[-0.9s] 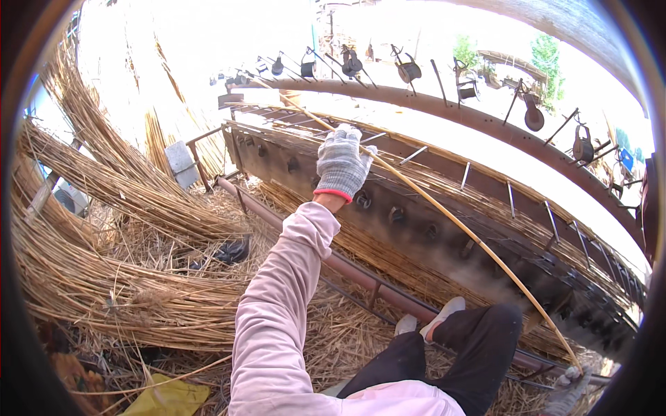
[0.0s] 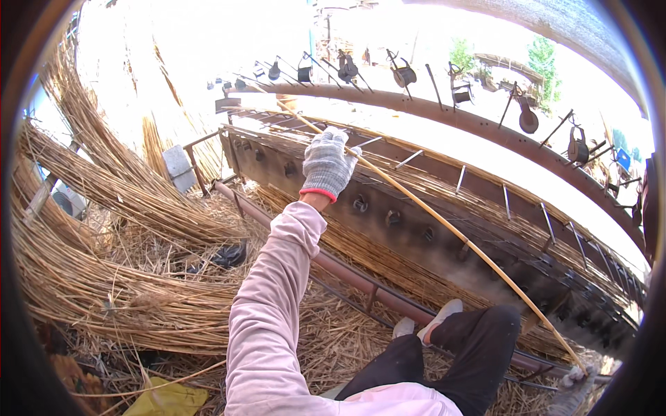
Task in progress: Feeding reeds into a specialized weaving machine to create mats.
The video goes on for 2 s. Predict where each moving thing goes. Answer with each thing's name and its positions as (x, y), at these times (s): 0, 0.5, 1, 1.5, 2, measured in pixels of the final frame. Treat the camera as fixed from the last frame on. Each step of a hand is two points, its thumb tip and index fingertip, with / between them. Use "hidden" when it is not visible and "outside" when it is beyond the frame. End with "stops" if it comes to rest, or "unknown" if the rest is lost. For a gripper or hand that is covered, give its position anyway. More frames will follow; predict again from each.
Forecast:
long yellow reed stalk: (435, 214) (434, 214) (419, 233) (432, 233) (427, 250)
left hand: (355, 150)/(343, 138) (332, 124)/(321, 123) (320, 110)/(310, 112) (340, 119)/(325, 123) (329, 147)/(318, 153)

